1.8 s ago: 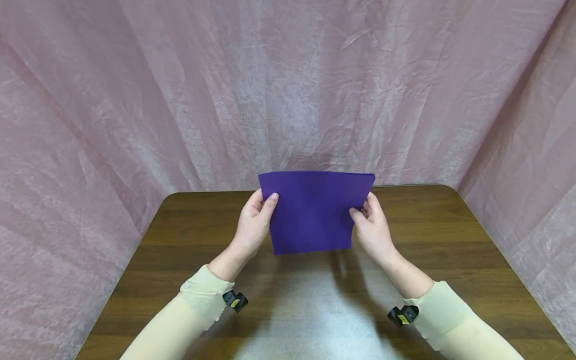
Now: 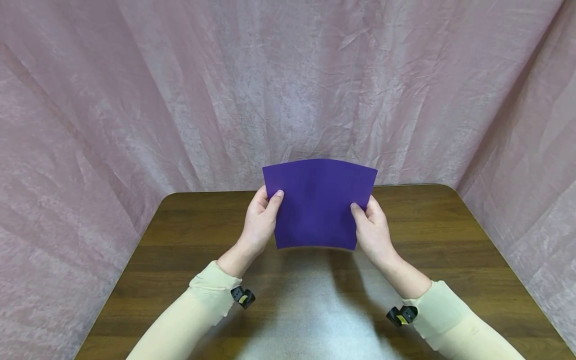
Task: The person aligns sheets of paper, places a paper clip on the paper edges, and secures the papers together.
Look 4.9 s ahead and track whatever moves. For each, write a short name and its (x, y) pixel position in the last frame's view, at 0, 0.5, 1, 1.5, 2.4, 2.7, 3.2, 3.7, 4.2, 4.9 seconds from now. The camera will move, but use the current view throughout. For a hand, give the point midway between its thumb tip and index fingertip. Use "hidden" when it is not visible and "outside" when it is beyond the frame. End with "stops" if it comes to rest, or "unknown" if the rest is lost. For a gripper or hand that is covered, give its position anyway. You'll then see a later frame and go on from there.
stack of purple paper sheets: (318, 204) (317, 206) (316, 207) (316, 208) (316, 208) (316, 214) (315, 228) (317, 236) (318, 246) (319, 262)
left hand: (282, 188) (282, 191) (283, 197) (285, 203) (285, 209) (285, 210) (284, 220) (287, 225) (289, 234) (292, 247)
right hand: (347, 198) (345, 201) (344, 204) (342, 208) (341, 211) (343, 215) (342, 224) (338, 227) (337, 238) (336, 252)

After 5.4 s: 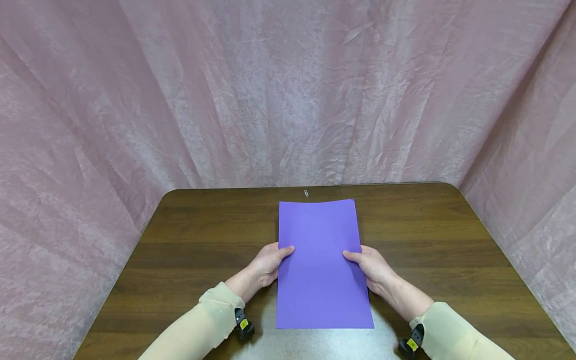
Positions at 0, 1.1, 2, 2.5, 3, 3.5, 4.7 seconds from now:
stack of purple paper sheets: (320, 262) (326, 260) (323, 257) (336, 257) (346, 259) (350, 259) (357, 261)
left hand: (293, 247) (272, 212) (293, 242) (287, 222) (292, 213) (302, 217) (314, 205)
right hand: (338, 252) (343, 249) (340, 247) (352, 248) (363, 251) (367, 251) (375, 254)

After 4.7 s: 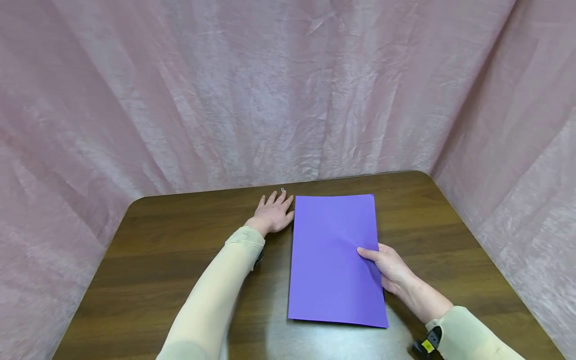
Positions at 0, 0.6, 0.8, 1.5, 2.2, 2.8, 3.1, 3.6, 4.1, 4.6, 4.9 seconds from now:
stack of purple paper sheets: (336, 257) (336, 257) (336, 257) (333, 258) (329, 259) (309, 254) stops
small silver paper clip: (284, 191) (283, 191) (282, 193) (268, 202) (237, 220) (221, 238) (218, 244) stops
left hand: (291, 203) (291, 202) (290, 202) (275, 211) (242, 232) (226, 251) (223, 256) (222, 256) (220, 258) stops

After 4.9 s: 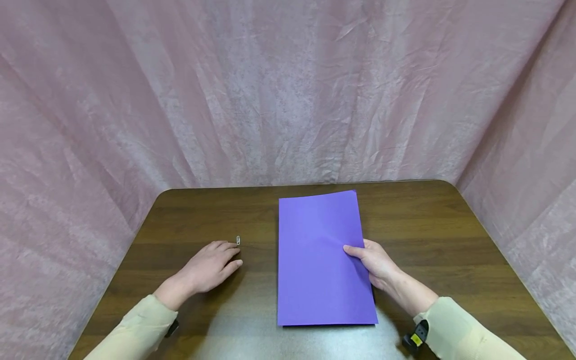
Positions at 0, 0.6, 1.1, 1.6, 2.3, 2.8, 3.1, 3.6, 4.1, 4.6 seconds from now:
left hand: (239, 255) (244, 250) (241, 245) (229, 236) (235, 237) stops

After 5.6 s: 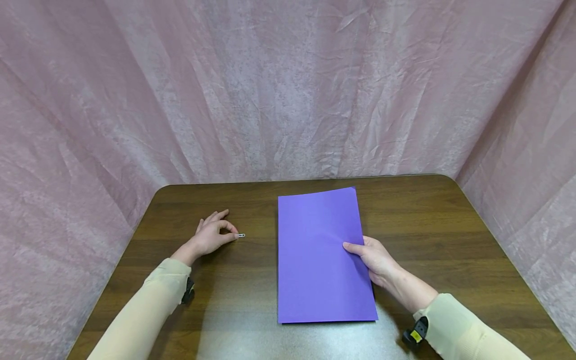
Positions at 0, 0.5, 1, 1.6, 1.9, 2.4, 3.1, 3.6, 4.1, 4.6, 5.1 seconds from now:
small silver paper clip: (240, 236) (241, 236) (240, 235) (238, 231) (238, 221) (237, 216) stops
left hand: (235, 236) (235, 236) (235, 236) (233, 232) (232, 221) (231, 216) stops

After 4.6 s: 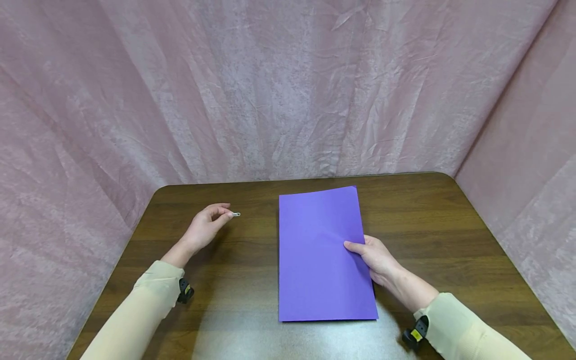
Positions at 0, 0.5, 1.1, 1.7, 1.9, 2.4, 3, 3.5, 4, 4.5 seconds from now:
stack of purple paper sheets: (323, 254) (323, 253) (326, 250) (326, 250) (326, 249) (325, 248) (324, 247) (325, 244) stops
small silver paper clip: (236, 214) (236, 213) (235, 215) (239, 216) (240, 216) (240, 211) (239, 208) (238, 204) (239, 200) (242, 199)
left hand: (230, 215) (231, 215) (230, 215) (233, 217) (235, 216) (235, 213) (234, 210) (234, 204) (234, 201) (237, 200)

